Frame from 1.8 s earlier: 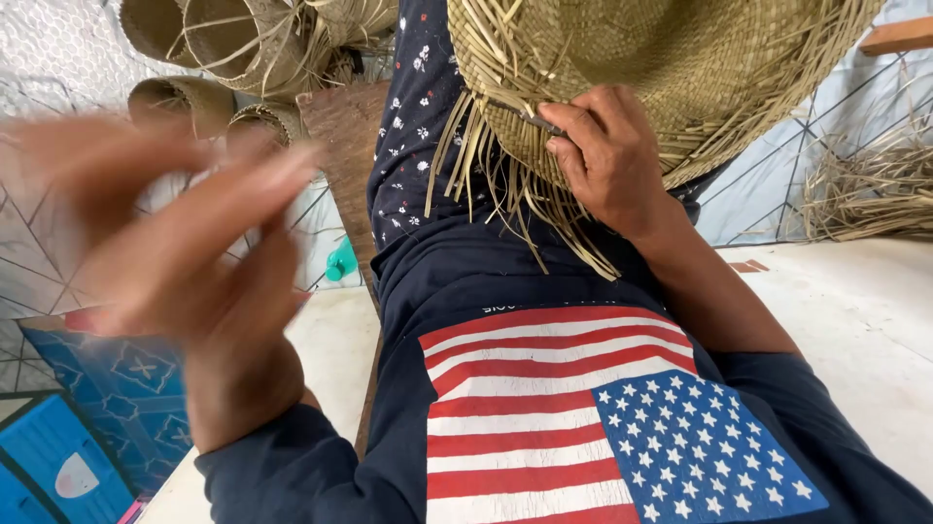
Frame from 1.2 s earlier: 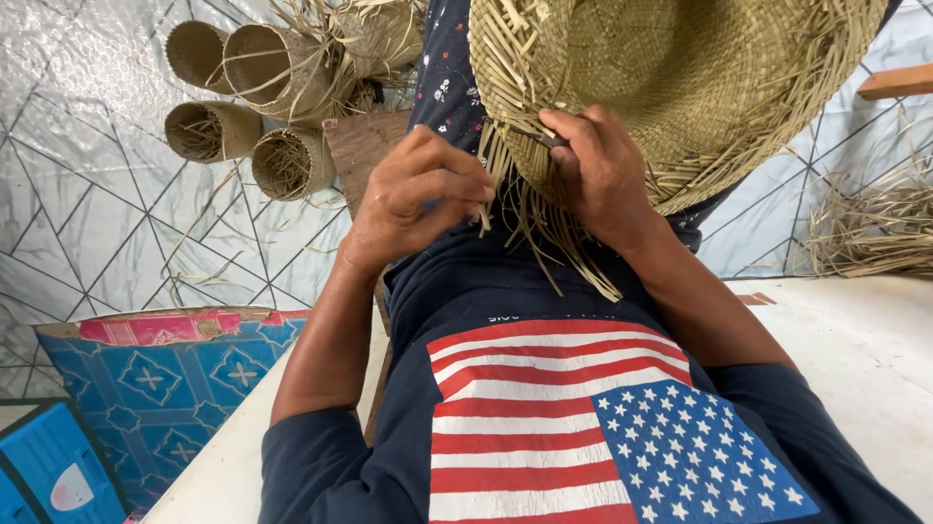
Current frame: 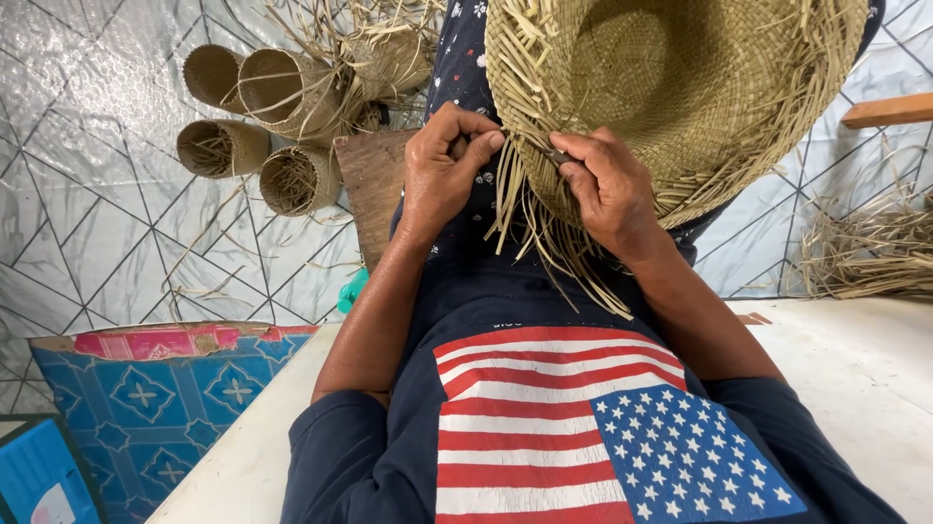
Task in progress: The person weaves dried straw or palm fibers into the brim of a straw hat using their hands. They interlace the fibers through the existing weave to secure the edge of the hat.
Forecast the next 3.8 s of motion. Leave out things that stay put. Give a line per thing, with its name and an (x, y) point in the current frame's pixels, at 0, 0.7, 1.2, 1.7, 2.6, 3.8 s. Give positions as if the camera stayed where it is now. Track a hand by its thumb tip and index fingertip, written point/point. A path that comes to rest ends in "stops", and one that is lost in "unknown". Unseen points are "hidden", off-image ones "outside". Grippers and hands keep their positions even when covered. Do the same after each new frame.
thin metal weaving tool with blue end: (560, 156) (575, 156) (588, 161) (601, 171) (649, 194) (589, 172)
left hand: (500, 134)/(492, 140) (517, 148)/(506, 146) (525, 132)/(504, 105) (510, 144)/(490, 152) (504, 134)/(491, 142) (513, 145)/(503, 133)
right hand: (568, 158)/(557, 136) (578, 148)/(562, 136) (584, 156)/(561, 147) (592, 170)/(571, 162) (649, 204)/(639, 188) (604, 184)/(565, 168)

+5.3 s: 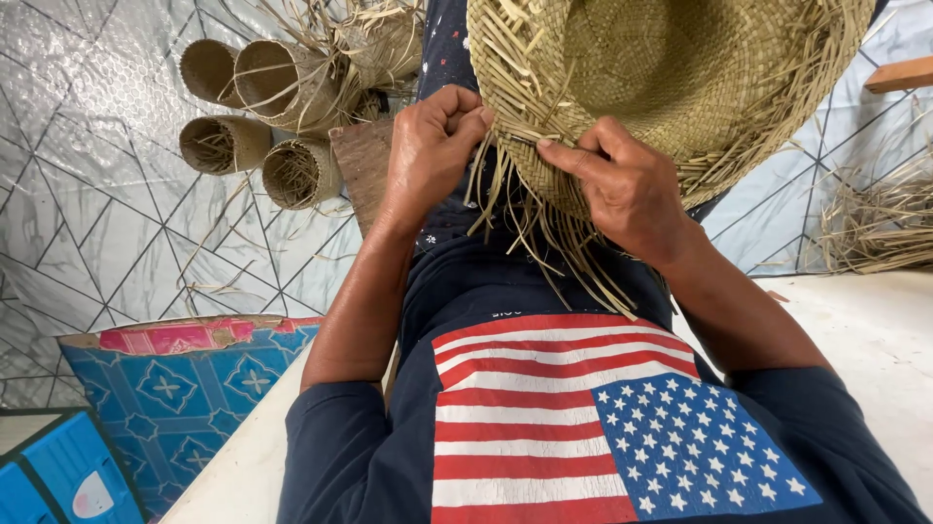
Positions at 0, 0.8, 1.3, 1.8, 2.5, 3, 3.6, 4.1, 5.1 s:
thin metal weaving tool with blue end: (574, 147) (558, 134) (564, 139) stops
left hand: (489, 108)/(478, 130) (486, 134)/(483, 122) (474, 155)/(474, 116) (504, 132)/(506, 127) (502, 135)/(501, 126) (495, 114)/(501, 104) (478, 123)/(473, 116) (492, 132)/(483, 126) (506, 135)/(496, 135)
right hand: (581, 154)/(545, 138) (576, 135)/(542, 136) (572, 152)/(528, 131) (560, 155)/(541, 132) stops

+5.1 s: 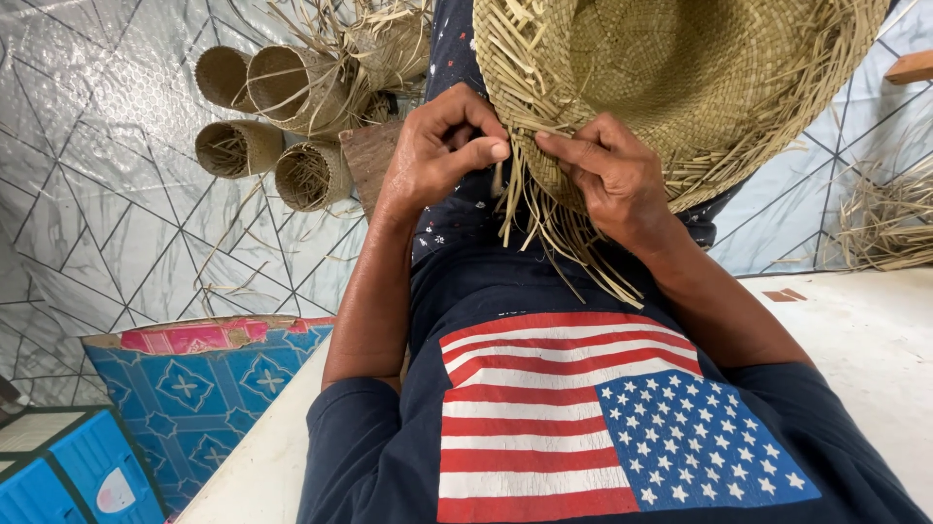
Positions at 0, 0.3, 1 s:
thin metal weaving tool with blue end: (569, 138) (575, 147) (639, 165)
left hand: (509, 142)/(500, 141) (508, 132)/(490, 126) (492, 118)/(487, 145)
right hand: (563, 158)/(545, 136) (573, 148)/(545, 142) (645, 149)/(607, 145)

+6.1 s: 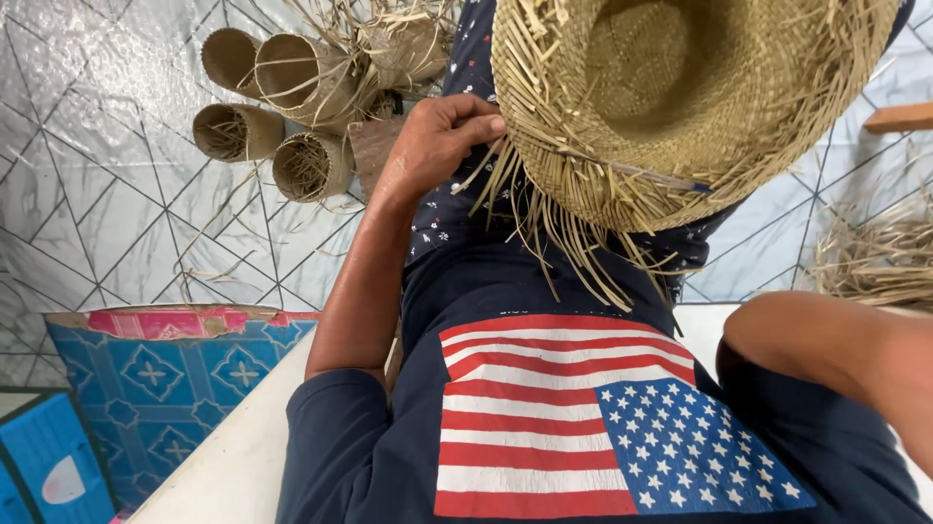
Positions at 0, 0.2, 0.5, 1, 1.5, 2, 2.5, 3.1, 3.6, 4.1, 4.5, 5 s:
woven straw hat: (685, 93) (683, 104) (669, 104) (666, 109) (671, 94) (665, 98) (663, 101) (664, 97) (663, 97) (659, 104) (655, 109) (657, 111)
thin metal weaving tool with blue end: (641, 173) (641, 173) (620, 166) (628, 170) (588, 174) (584, 157) (595, 167) (584, 168) (587, 172) (575, 169) (553, 158) (559, 159)
left hand: (504, 124)/(502, 134) (503, 128)/(506, 147) (511, 136)/(499, 146) (505, 108)/(483, 154) (515, 126)/(496, 160) (503, 174)/(495, 151) (506, 172)/(491, 140) (506, 136)/(488, 140) (509, 138)/(489, 141) (509, 137)/(490, 143) (512, 138)/(485, 131) (515, 144)/(492, 136)
right hand: outside/(903, 304) (676, 217)/(695, 180) (573, 165)/(578, 156) (620, 169)/(621, 168) (584, 182)/(578, 177) (587, 166)/(557, 152) (593, 173)/(555, 158) (592, 170)/(549, 161) (580, 155)/(544, 153) (558, 155)/(555, 154) (571, 170)/(547, 156) (568, 168)/(546, 158)

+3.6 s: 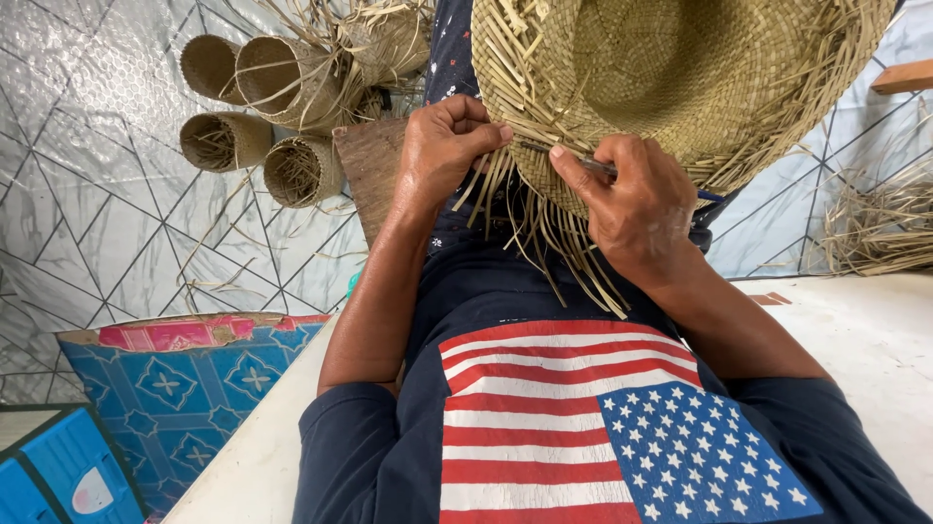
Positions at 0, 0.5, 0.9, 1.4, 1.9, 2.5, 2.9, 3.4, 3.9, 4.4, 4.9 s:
woven straw hat: (676, 82) (672, 89) (667, 94) (668, 97) (671, 100) (675, 97) (674, 97) (672, 97) (674, 93) stops
thin metal weaving tool with blue end: (598, 166) (583, 162) (558, 149) (565, 151) (580, 168) (575, 152) (575, 153) (576, 151) (584, 148) hidden hidden
left hand: (510, 128)/(489, 132) (510, 127)/(490, 134) (513, 128)/(484, 121) (517, 134)/(491, 126) (506, 114)/(495, 134) (512, 117)/(492, 137) (507, 120)/(492, 127) (517, 119)/(489, 134) (508, 117)/(485, 143) (503, 184)/(507, 170) (514, 164)/(518, 157)
right hand: (587, 146)/(549, 145) (563, 146)/(561, 145) (576, 160)/(551, 147) (573, 159)/(550, 149) (586, 157)/(546, 145) (579, 148)/(546, 144) (575, 140)/(544, 139) (571, 138)/(537, 136) (565, 145)/(533, 136) stops

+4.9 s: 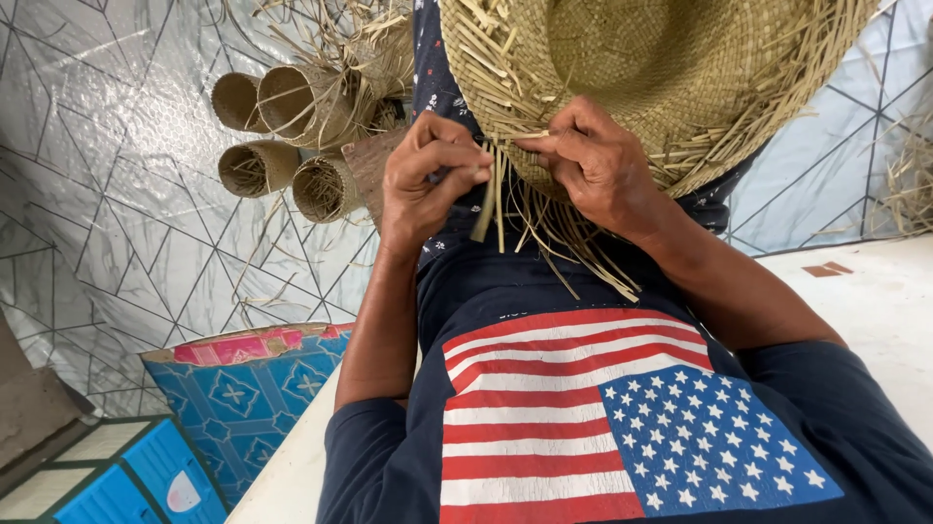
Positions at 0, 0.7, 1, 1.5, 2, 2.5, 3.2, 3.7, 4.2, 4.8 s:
thin metal weaving tool with blue end: hidden hidden hidden hidden hidden hidden (639, 154) (675, 159) (552, 148) (546, 124)
left hand: (491, 166)/(493, 158) (481, 151)/(472, 138) (480, 145)/(476, 138) (485, 148)/(476, 142) (485, 140)/(495, 140) (495, 139)/(488, 143) (493, 131)/(478, 158) (486, 137)/(471, 166) (488, 139)/(472, 157) (478, 118)/(486, 162)
right hand: (544, 145)/(526, 135) (546, 145)/(526, 132) (546, 143)/(524, 135) (541, 148)/(526, 134) (544, 146)/(524, 139) (553, 146)/(531, 147) (638, 167)/(613, 151) (626, 154)/(623, 156) (528, 156)/(554, 152) (515, 156)/(525, 165)

